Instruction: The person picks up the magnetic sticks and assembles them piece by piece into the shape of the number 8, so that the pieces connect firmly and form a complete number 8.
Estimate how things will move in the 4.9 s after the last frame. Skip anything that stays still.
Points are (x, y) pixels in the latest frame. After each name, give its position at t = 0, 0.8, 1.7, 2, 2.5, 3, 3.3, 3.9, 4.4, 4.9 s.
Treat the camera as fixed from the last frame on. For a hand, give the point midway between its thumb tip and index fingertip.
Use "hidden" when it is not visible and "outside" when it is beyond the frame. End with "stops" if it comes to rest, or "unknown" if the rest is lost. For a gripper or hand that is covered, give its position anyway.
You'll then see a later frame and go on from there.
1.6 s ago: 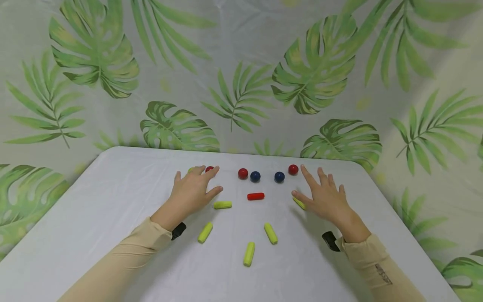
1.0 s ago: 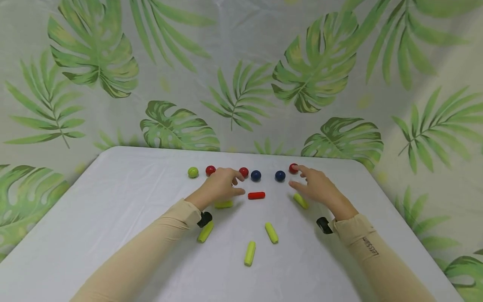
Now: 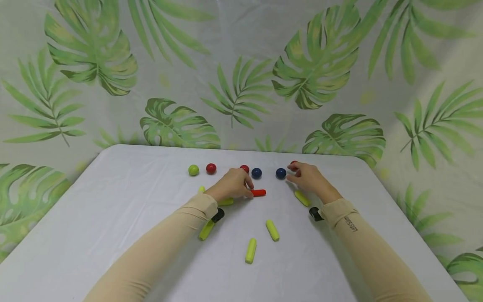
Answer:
dark blue magnetic ball: (281, 174) (280, 174) (279, 173) (279, 173) (281, 175) (281, 180) (278, 183) (271, 186) stops
right hand: (290, 173) (289, 174) (283, 173) (283, 172) (286, 175) (286, 181) (282, 184) (276, 187) stops

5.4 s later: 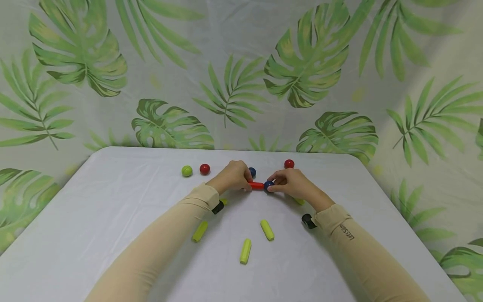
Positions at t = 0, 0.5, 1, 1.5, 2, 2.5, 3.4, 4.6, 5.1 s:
dark blue magnetic ball: (251, 173) (251, 173) (251, 173) (251, 172) (253, 172) (259, 174) (265, 176) (256, 172) (243, 176)
left hand: (255, 187) (253, 186) (252, 169) (257, 166) (257, 169) (262, 172) (270, 176) (260, 174) (247, 178)

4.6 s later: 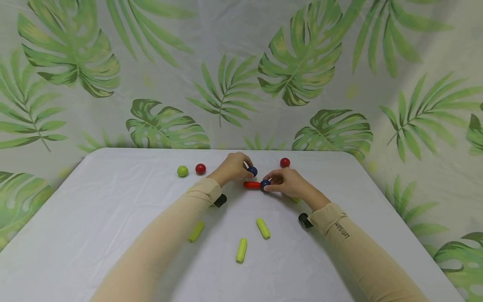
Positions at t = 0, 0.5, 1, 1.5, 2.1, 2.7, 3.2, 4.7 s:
dark blue magnetic ball: (252, 171) (239, 176) (237, 182) stops
left hand: (256, 172) (243, 177) (239, 183) stops
right hand: (268, 185) (267, 184) (268, 185) (267, 185) (267, 184) (268, 183) (269, 191) (261, 226)

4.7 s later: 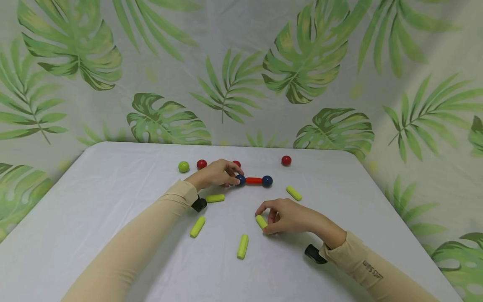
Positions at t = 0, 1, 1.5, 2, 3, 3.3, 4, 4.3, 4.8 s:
yellow-green magnetic stick: (263, 225) (263, 223) (258, 213) (248, 203) (240, 195) stops
right hand: (263, 224) (267, 223) (261, 212) (252, 203) (243, 196) (243, 194) (243, 192) (244, 192) (252, 187)

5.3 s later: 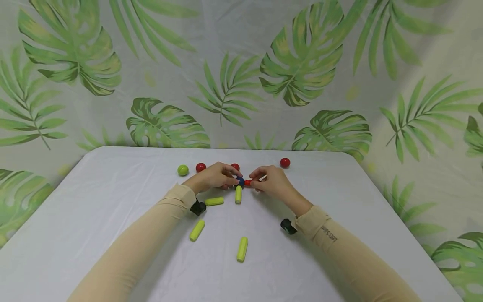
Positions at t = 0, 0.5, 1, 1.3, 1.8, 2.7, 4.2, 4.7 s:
red magnetic ball: (201, 168) (201, 168) (201, 168) (201, 168) (201, 168) (201, 168) (232, 192) (237, 203)
left hand: (244, 179) (242, 181) (242, 181) (240, 178) (218, 159) (209, 165) (237, 193) (240, 203)

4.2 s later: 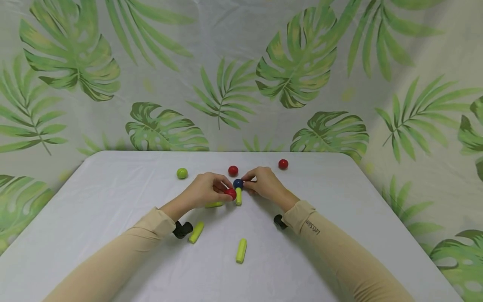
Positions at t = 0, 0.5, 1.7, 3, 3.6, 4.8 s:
red magnetic ball: (230, 194) (236, 204) hidden (238, 208) stops
yellow-green magnetic stick: (241, 251) (241, 251) (241, 251) (241, 251) (241, 251) (247, 240)
left hand: (236, 194) (238, 204) unknown
right hand: (246, 183) (246, 183) (246, 184) (256, 205) (249, 242) (255, 238)

